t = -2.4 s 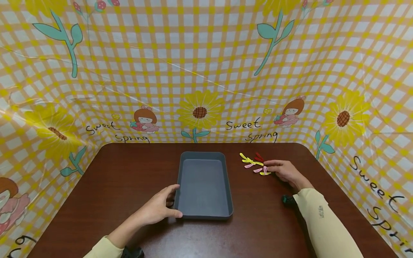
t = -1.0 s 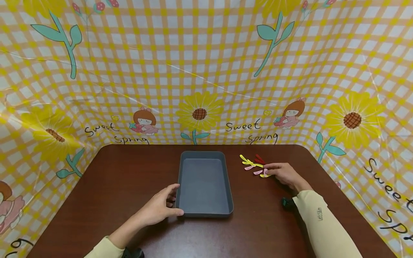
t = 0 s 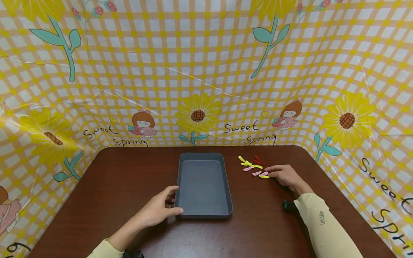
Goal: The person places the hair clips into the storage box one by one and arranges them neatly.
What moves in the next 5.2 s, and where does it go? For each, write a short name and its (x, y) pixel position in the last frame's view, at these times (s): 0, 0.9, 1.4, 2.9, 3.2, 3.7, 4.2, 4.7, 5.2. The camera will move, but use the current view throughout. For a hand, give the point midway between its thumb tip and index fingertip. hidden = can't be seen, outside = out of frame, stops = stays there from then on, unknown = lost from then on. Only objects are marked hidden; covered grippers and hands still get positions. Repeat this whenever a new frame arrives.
pink hair clip: (265, 174) (263, 174) (265, 174) (266, 174) (266, 173) (264, 171) (261, 167) (257, 165) (250, 161)
right hand: (277, 171) (276, 172) (278, 171) (277, 173) (277, 172) (276, 171) (275, 168) (269, 165) (263, 162)

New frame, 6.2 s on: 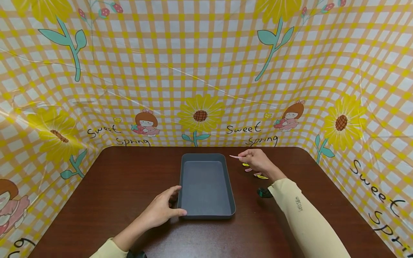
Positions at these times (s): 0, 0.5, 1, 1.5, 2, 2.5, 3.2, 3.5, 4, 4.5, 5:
pink hair clip: (235, 157) (227, 155) (217, 155) (209, 154) (203, 153) (198, 156) (194, 160) (193, 161) stops
right hand: (249, 157) (241, 155) (232, 155) (223, 155) (218, 154) (213, 156) (209, 159) (207, 161) stops

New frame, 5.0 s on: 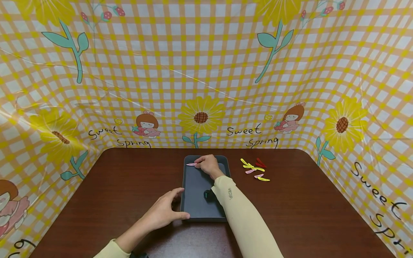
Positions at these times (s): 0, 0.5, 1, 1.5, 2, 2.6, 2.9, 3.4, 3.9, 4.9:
right hand: (206, 163) (206, 164) (206, 164) (206, 164) (206, 164) (206, 163) (209, 164) (214, 162) (216, 161) (227, 162)

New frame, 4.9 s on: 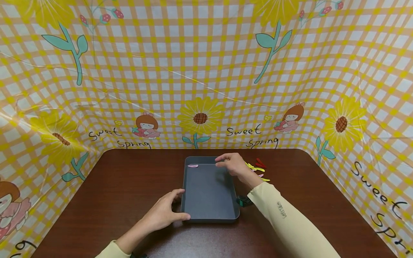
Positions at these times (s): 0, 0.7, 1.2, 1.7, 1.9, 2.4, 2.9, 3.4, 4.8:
right hand: (227, 162) (241, 164) (250, 166) (258, 169) (261, 169) (268, 171) (273, 174) (272, 178) (270, 178)

